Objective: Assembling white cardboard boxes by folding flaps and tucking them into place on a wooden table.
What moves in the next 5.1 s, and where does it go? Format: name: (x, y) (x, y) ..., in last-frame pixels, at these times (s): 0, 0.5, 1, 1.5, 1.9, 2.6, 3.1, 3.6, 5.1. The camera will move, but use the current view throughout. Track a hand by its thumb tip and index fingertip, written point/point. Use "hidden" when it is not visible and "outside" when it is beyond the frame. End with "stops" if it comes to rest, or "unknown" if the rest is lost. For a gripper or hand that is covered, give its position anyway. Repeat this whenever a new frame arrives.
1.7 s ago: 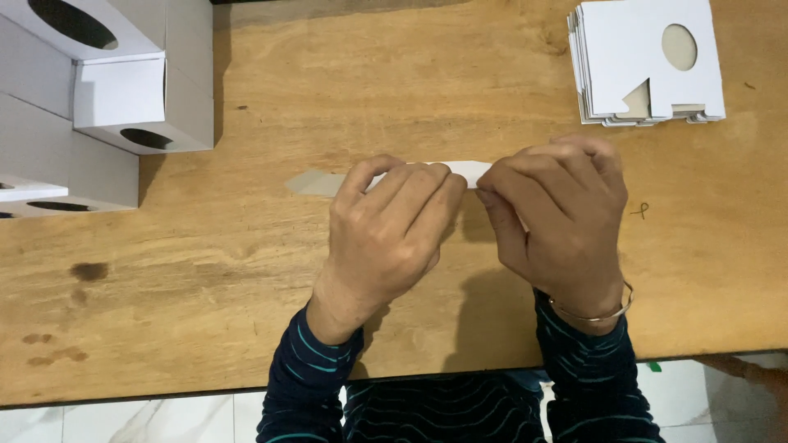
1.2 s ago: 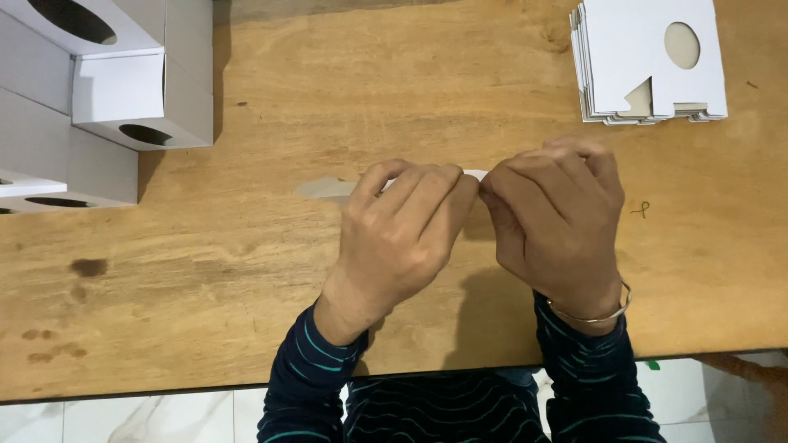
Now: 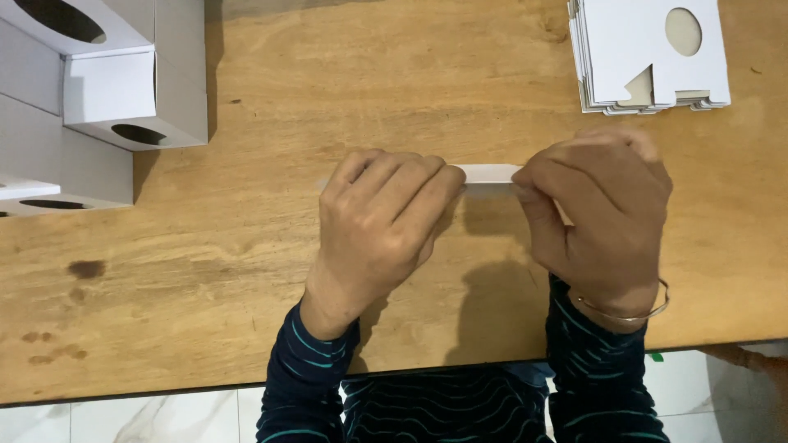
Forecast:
white cardboard box with oval window: (483, 178) (487, 169) (485, 117) (456, 140) (438, 116) (460, 159) (520, 134) (489, 187) (423, 130)
left hand: (459, 172)/(456, 181) (405, 157)/(413, 172) (418, 161)/(350, 124) (447, 196)/(326, 51) (479, 145)/(360, 33) (462, 170)/(442, 82) (392, 190)/(387, 85) (482, 266)/(376, 169) (445, 185)/(351, 130)
right hand: (516, 166)/(524, 183) (562, 146)/(564, 163) (565, 141)/(589, 150) (531, 143)/(534, 84) (478, 122)/(525, 16) (484, 186)/(526, 83) (611, 111)/(636, 105) (557, 224)/(581, 216) (413, 176)/(411, 150)

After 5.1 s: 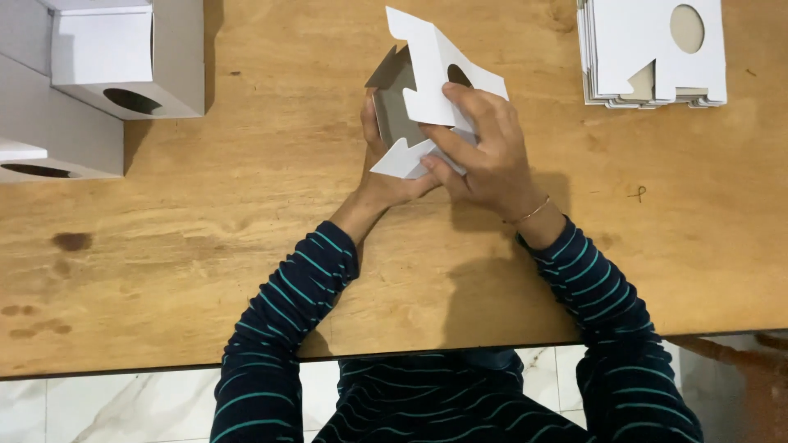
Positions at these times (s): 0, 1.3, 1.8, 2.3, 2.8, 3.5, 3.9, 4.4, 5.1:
white cardboard box with oval window: (437, 105) (520, 88) (662, 88) (587, 98) (540, 100) (569, 51) (596, 36) outside outside
left hand: (453, 165)/(363, 102) (440, 165)/(389, 69) (549, 219)/(556, 140) (542, 184)/(554, 94) (525, 185)/(474, 36) (555, 131)/(585, 71) (573, 146)/(548, 78) (517, 73)/(525, 78) (490, 51)/(518, 69)
right hand: (426, 150)/(426, 124) (554, 100)/(574, 86) (741, 119)/outside (618, 105)/(643, 78) (570, 121)/(617, 85) (584, 105)/(624, 77) (594, 115)/(647, 73) (596, 72)/(573, 87) (561, 60)/(548, 64)

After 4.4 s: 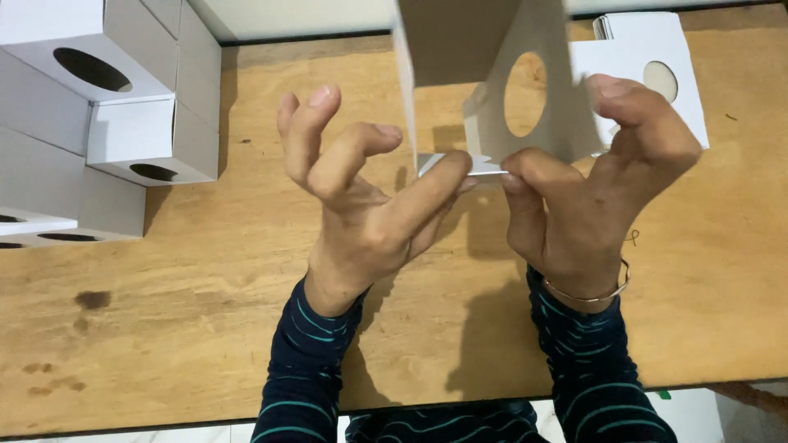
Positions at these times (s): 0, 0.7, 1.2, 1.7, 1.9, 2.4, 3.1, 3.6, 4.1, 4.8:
white cardboard box with oval window: (486, 86) (499, 80) (485, 76) (497, 90) (488, 92) (472, 91) (466, 95) (461, 90) (467, 93) (458, 98)
left hand: (462, 163)/(470, 166) (442, 141)/(466, 155) (434, 147)/(460, 153) (416, 148)/(453, 154) (435, 150)/(465, 165) (455, 152)/(450, 158) (464, 152)/(468, 166) (476, 152)/(476, 163) (485, 172)/(467, 170) (454, 152)/(471, 165)
right hand: (527, 163)/(518, 168) (506, 144)/(499, 146) (492, 150)/(489, 159) (509, 153)/(481, 149) (500, 158)/(498, 161) (505, 154)/(495, 148) (491, 158)/(495, 160) (501, 147)/(493, 173) (500, 154)/(503, 179) (501, 155)/(505, 173)

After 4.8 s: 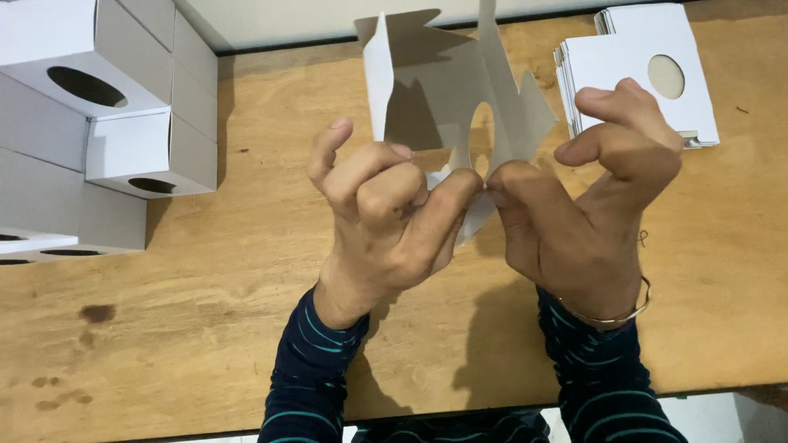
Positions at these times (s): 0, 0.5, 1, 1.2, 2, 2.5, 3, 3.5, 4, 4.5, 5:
white cardboard box with oval window: (449, 111) (469, 112) (497, 109) (481, 90) (494, 105) (547, 186) (503, 153) (510, 135) (502, 129) (490, 121) (508, 102)
left hand: (448, 166)/(466, 178) (464, 171)/(455, 172) (450, 167)/(440, 169) (435, 165)/(446, 165) (459, 186)/(483, 197) (469, 333)/(414, 156) (501, 236)/(429, 104) (466, 195)/(437, 115) (509, 181)/(503, 134) (525, 203)/(470, 139) (459, 159)/(458, 167)
right hand: (495, 169)/(502, 186) (501, 174)/(515, 178) (520, 167)/(516, 172) (496, 166)/(499, 173) (534, 152)/(558, 125) (654, 153)/(628, 121) outside/(726, 111) (478, 216)/(497, 166) (521, 195)/(591, 167) (516, 173)/(510, 168) (508, 177)/(515, 162)

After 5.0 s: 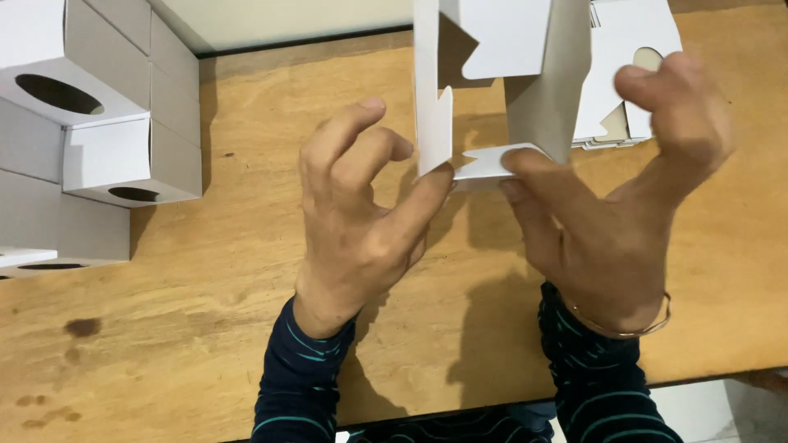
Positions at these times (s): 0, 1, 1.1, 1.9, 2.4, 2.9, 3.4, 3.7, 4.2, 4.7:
white cardboard box with oval window: (495, 98) (512, 120) (514, 112) (493, 115) (486, 107) (464, 100) (434, 106) (444, 97) (443, 105) (449, 108)
left hand: (447, 159)/(446, 167) (421, 161)/(464, 175) (406, 174)/(460, 177) (416, 169)/(451, 170) (425, 159)/(457, 174) (439, 156)/(464, 178) (406, 167)/(451, 178) (426, 154)/(459, 176) (432, 164)/(450, 193) (401, 175)/(450, 192)
right hand: (497, 176)/(504, 160) (486, 152)/(490, 192) (486, 158)/(485, 190) (504, 188)/(503, 182) (497, 181)/(496, 186) (473, 171)/(486, 183) (493, 172)/(488, 173) (471, 168)/(480, 178) (485, 166)/(484, 181) (504, 171)/(489, 184)

